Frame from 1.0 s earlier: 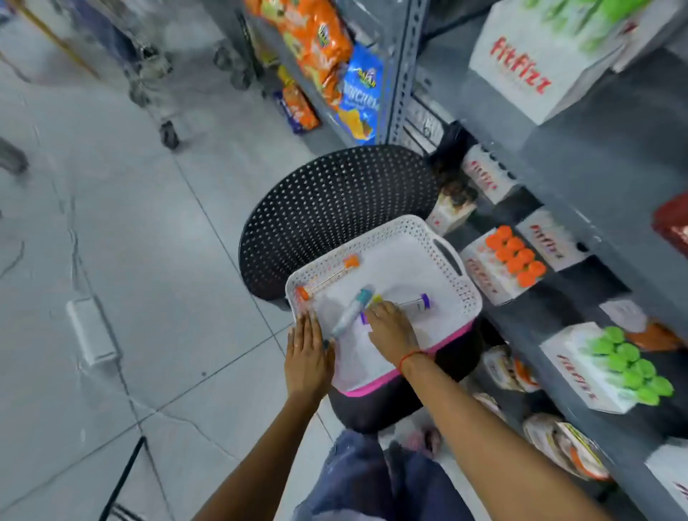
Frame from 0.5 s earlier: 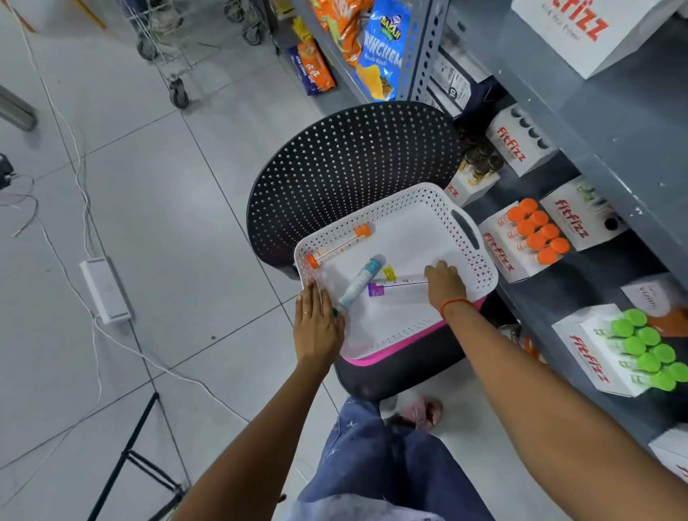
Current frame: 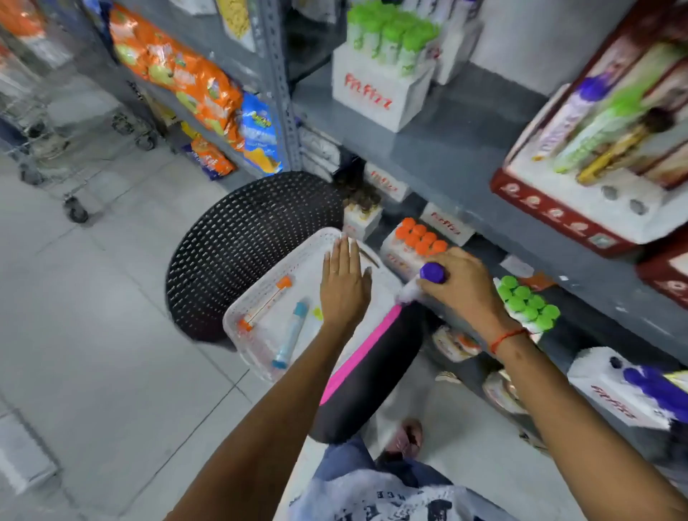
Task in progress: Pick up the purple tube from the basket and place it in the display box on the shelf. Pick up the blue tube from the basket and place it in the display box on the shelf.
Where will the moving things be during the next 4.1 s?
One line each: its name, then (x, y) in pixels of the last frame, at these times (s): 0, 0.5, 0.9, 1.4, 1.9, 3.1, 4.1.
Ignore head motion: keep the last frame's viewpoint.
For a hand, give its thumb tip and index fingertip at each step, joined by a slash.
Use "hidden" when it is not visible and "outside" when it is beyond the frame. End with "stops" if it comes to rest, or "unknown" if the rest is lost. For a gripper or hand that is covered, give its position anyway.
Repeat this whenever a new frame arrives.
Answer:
purple-capped white tube: (417, 285) outside outside outside outside outside hidden
left hand: (364, 270)/(349, 246) (561, 242)/(522, 200) (550, 253)/(517, 210) (565, 254)/(519, 208) (565, 255)/(520, 209) (563, 256)/(522, 209) (295, 329)/(266, 316)
right hand: (421, 284)/(427, 272) outside outside outside outside outside (322, 312)/(322, 300)

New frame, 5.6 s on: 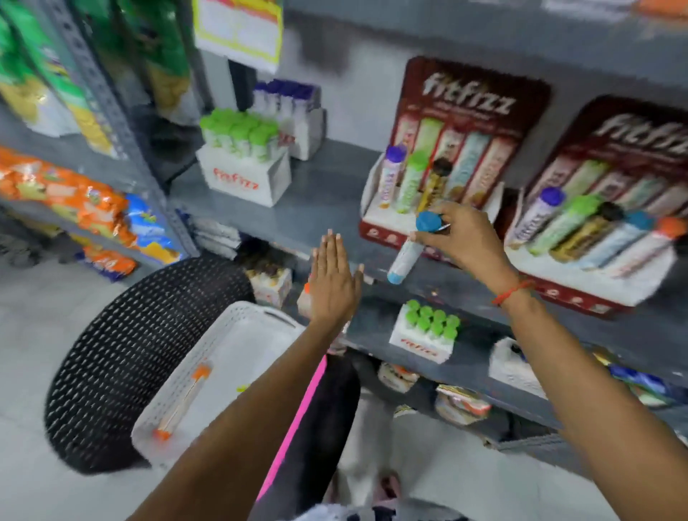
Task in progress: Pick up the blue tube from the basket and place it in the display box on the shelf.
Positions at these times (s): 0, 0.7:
blue-capped light blue tube: (413, 248) (483, 188)
left hand: (355, 273)/(335, 248) (388, 267)/(363, 237)
right hand: (408, 236)/(421, 223) (500, 173)/(492, 162)

